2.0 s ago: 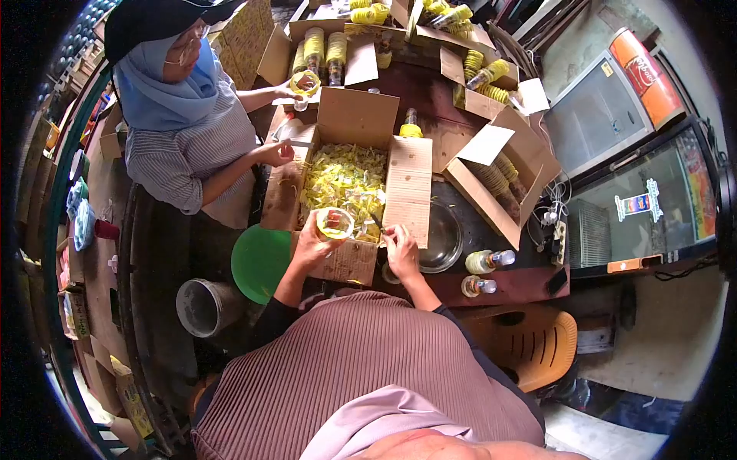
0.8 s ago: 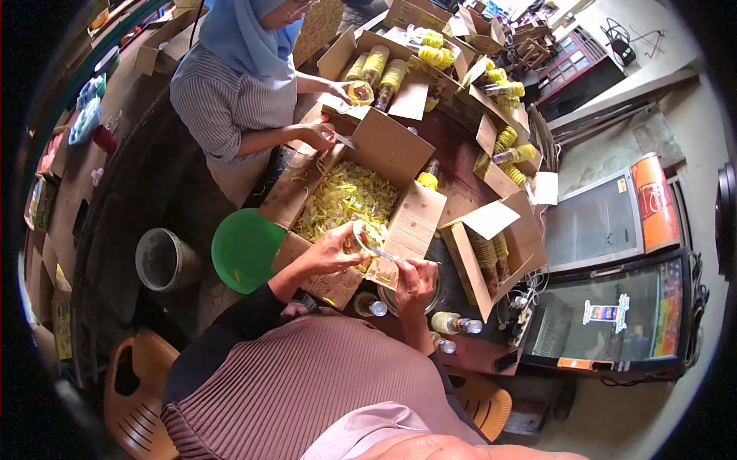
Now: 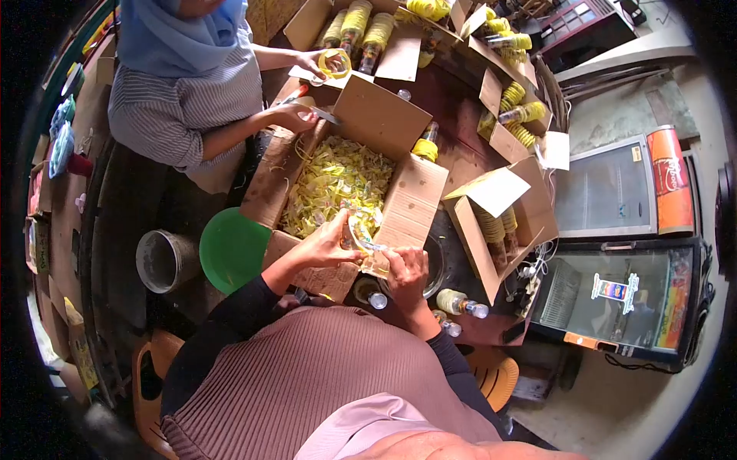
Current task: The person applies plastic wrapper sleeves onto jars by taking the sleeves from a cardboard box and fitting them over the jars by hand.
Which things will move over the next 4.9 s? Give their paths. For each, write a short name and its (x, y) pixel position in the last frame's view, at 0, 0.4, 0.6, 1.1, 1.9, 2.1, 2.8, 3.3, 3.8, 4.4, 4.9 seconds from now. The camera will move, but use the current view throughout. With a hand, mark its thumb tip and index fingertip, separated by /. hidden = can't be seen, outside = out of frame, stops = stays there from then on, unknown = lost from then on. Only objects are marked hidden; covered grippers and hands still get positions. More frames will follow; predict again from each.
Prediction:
clear plastic cup with yellow rim: (360, 233) (362, 242) (361, 249) (373, 267) (365, 267) (367, 259) (365, 265) (357, 258) (359, 263) (347, 263) (351, 257)
small metal knife blade: (378, 248) (376, 249) (376, 254) (387, 277) (384, 274) (383, 269) (381, 275) (371, 268) (380, 268) (367, 259) (385, 251)
left hand: (362, 256)/(351, 215) (362, 252)/(365, 235) (360, 260)/(367, 243) (372, 288)/(367, 241) (370, 290)/(373, 254) (369, 279)/(371, 248) (370, 282)/(362, 252) (360, 277)/(358, 255) (364, 274)/(364, 259) (355, 267)/(358, 255) (349, 272)/(355, 244)
right hand: (392, 262)/(387, 252) (391, 263)/(385, 251) (391, 267)/(385, 259) (397, 286)/(393, 277) (391, 284)/(388, 274) (394, 279)/(391, 271) (390, 286)/(388, 277) (383, 281)/(379, 272) (389, 279)/(388, 274) (381, 267)/(381, 264) (389, 262)/(394, 257)

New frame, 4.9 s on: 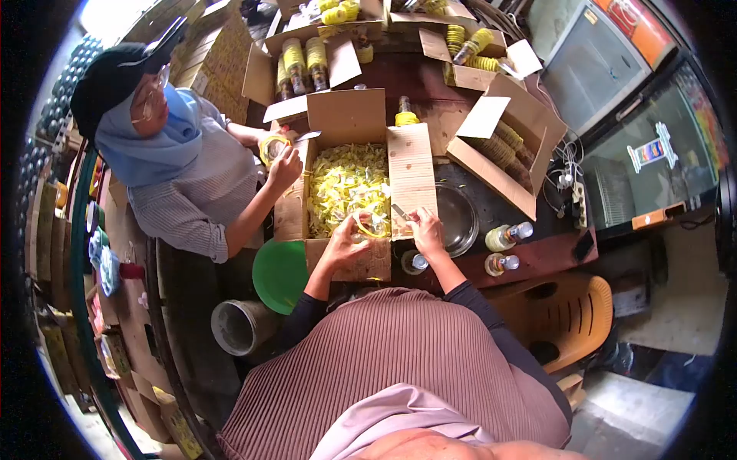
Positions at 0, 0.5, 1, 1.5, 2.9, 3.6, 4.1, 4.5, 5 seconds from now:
clear plastic cup with yellow rim: (368, 228) (381, 231) (375, 228) (370, 237) (353, 221) (351, 219) (355, 224) (366, 235) (368, 235)
small metal knife blade: (402, 214) (396, 220) (401, 228) (411, 217) (390, 207) (402, 214) (396, 208) (391, 212) (391, 230)
left hand: (372, 241)/(367, 216) (381, 247)/(374, 218) (384, 242)/(376, 215) (378, 254)/(371, 224) (361, 233)/(342, 208) (365, 231)/(340, 204) (367, 226)/(342, 201) (365, 223)/(351, 213) (372, 230)/(364, 230)
right hand: (411, 222)/(412, 215) (391, 223)/(398, 220) (393, 209)/(389, 209) (416, 191)/(423, 186) (386, 206)/(387, 202) (407, 218)/(412, 212) (402, 212)/(407, 210) (394, 218)/(394, 215) (394, 231)/(396, 226)

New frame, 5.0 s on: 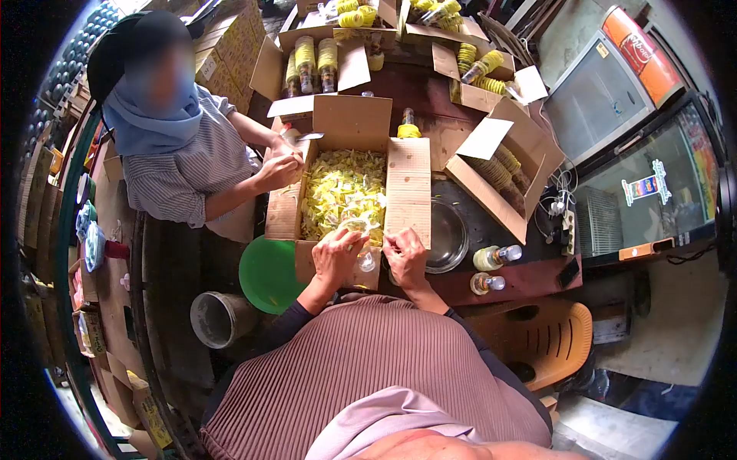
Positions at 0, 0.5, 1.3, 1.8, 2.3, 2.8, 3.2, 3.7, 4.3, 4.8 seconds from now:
small metal knife blade: (385, 240) (377, 243) (378, 233) (372, 228) (374, 227) (371, 230) (366, 236) (373, 230) (365, 229) (372, 232)
right hand: (387, 242)/(391, 237) (379, 248)/(382, 242) (379, 239)/(382, 236) (376, 234)/(378, 232) (380, 234)/(382, 232) (374, 236)/(378, 234) (371, 243)/(374, 241) (378, 230)/(382, 229) (370, 239)/(372, 234) (375, 235)/(377, 233)

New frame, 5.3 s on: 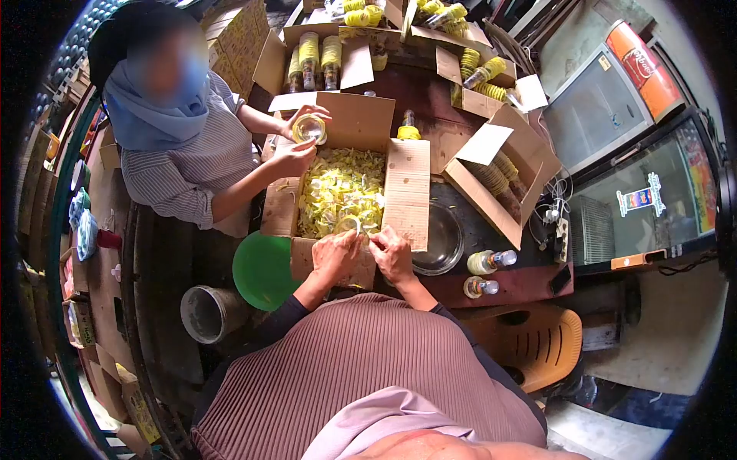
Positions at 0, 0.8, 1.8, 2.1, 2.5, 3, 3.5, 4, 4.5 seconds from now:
clear plastic cup with yellow rim: (355, 233) (359, 237) (368, 244) (371, 250) (368, 245) (367, 257) (371, 258) (359, 263) (361, 258)
left hand: (362, 239)/(353, 239) (363, 240)/(356, 240) (367, 239)/(362, 241) (372, 247)/(367, 247) (369, 244)/(360, 244) (364, 245)/(356, 238) (368, 249)/(364, 246) stops

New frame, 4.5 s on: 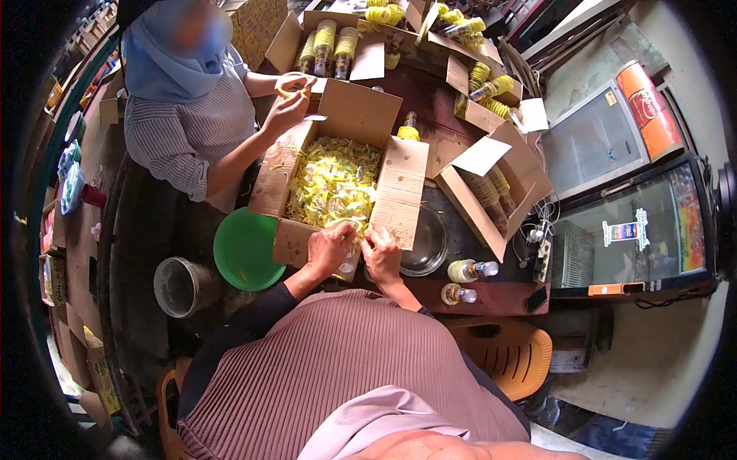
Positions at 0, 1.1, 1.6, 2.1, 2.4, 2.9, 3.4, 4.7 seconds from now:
clear plastic cup with yellow rim: (348, 247) (356, 232) (358, 236) (359, 232) (364, 235) (357, 233) (361, 241) (352, 229)
left hand: (354, 234)/(350, 234) (360, 233)/(358, 228) (365, 239)/(362, 233) (364, 239)/(364, 232) (366, 244)/(367, 238) (357, 236)/(356, 231) (362, 239)/(360, 235) (355, 243)/(360, 213)
right hand: (364, 241)/(367, 238) (371, 238)/(374, 238) (374, 233)/(378, 234) (378, 234)/(380, 235) (381, 233)/(383, 234) (376, 243)/(380, 244) (374, 233)/(378, 231) (390, 230)/(389, 227)

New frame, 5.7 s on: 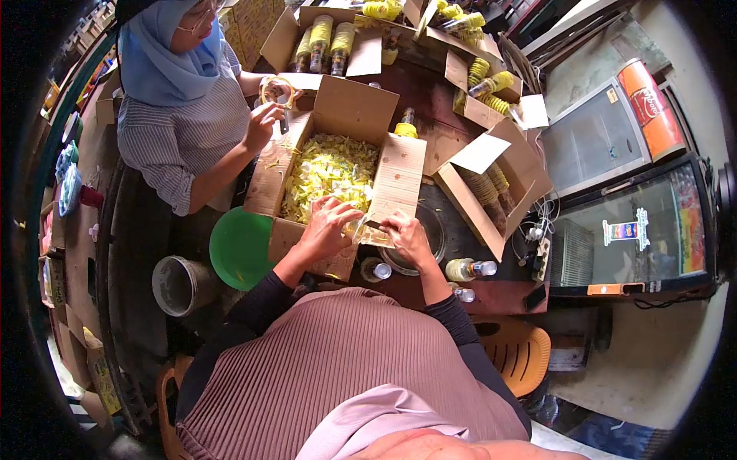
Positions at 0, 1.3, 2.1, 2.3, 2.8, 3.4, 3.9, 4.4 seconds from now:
clear plastic cup with yellow rim: (349, 228) (351, 216) (342, 207) (341, 209) (364, 238) (440, 270) (464, 299) (456, 296)
small metal knife blade: (374, 225) (364, 228) (393, 218) (397, 229) (374, 262) hidden hidden hidden
left hand: (346, 237)/(360, 215) (349, 217)/(353, 197) (360, 221)/(347, 197) (356, 213)/(348, 200) (356, 220)/(367, 224) (375, 272)/(375, 253) (367, 274)/(367, 257) (368, 277)/(368, 260)
right hand: (386, 226)/(388, 222) (369, 232)/(367, 234) (395, 225)/(393, 224) (400, 237)/(399, 234) (382, 267)/(382, 264) (449, 297)/(450, 292) (480, 303)/(482, 303) (462, 303)/(467, 300)

